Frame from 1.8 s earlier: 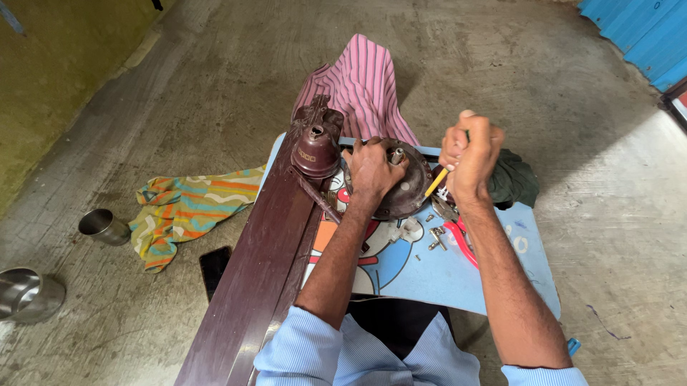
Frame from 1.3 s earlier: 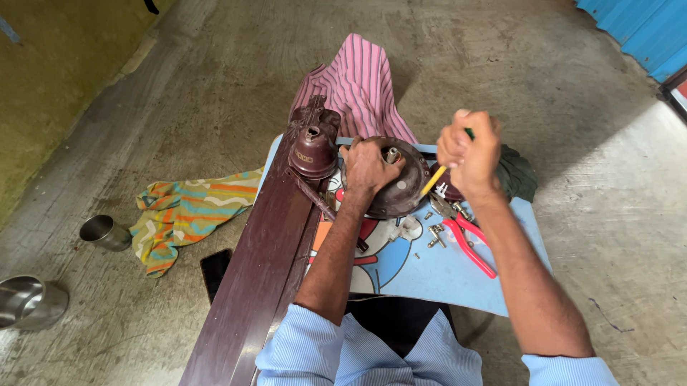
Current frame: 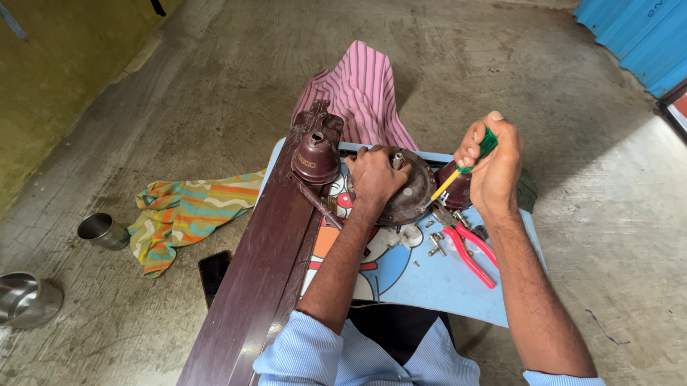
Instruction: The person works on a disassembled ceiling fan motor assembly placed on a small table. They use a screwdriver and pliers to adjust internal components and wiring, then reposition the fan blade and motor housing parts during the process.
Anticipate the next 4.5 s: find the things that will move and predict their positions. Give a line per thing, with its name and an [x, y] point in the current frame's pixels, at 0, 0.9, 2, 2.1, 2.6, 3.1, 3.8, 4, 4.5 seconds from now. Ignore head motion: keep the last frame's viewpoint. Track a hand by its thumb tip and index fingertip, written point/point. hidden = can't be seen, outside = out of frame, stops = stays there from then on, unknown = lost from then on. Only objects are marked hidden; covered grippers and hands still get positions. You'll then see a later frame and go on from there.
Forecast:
green-handled screwdriver with yellow shaft: [463, 168] [473, 218] [438, 236] stops
right hand: [497, 114]/[484, 140] [501, 228]/[505, 226] [456, 257]/[475, 233] [455, 258]/[474, 231] [454, 252]/[467, 227] [448, 249]/[454, 229] [476, 236]/[462, 242] [476, 234]/[463, 243] [459, 256]/[465, 239]

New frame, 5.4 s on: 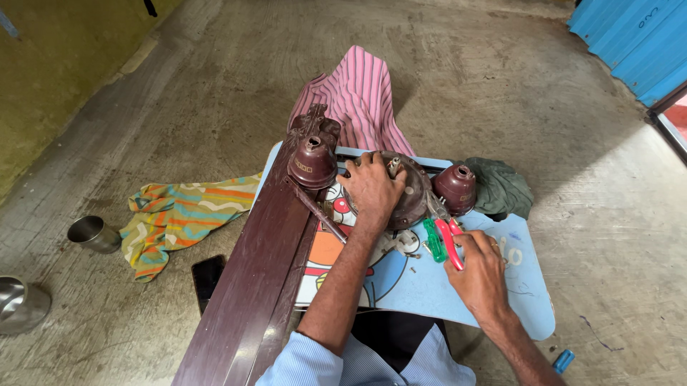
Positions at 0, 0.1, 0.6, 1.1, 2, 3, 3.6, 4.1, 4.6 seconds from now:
red-handled pliers: [445, 231] [445, 231] [440, 232] [433, 235] [425, 234] [427, 237] [429, 239] [424, 240] [420, 241]
left hand: [402, 172]/[375, 159] [403, 173]/[375, 160] [410, 184]/[378, 158] [426, 222]/[417, 221] [424, 231]/[415, 235] [422, 229]/[415, 239] [422, 233]/[414, 236] [410, 185]/[370, 153] [411, 178]/[388, 166]
right hand: [451, 261]/[456, 239] [449, 263]/[455, 238] [439, 265]/[451, 238] [418, 250]/[438, 238] [418, 248]/[424, 230] [436, 247]/[422, 240] [447, 231]/[417, 257] [425, 236]/[408, 258] [413, 268]/[405, 263]

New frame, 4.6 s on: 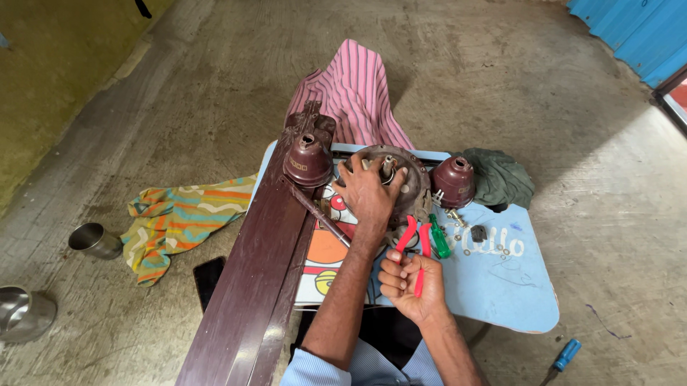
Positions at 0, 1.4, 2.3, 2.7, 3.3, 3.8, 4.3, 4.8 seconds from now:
right hand: [409, 267]/[402, 261] [402, 271]/[382, 256] [398, 236]/[387, 248] [397, 261]/[389, 250] [412, 281]/[405, 271] [393, 255]/[379, 243] [405, 236]/[387, 223] [416, 232]/[386, 236]

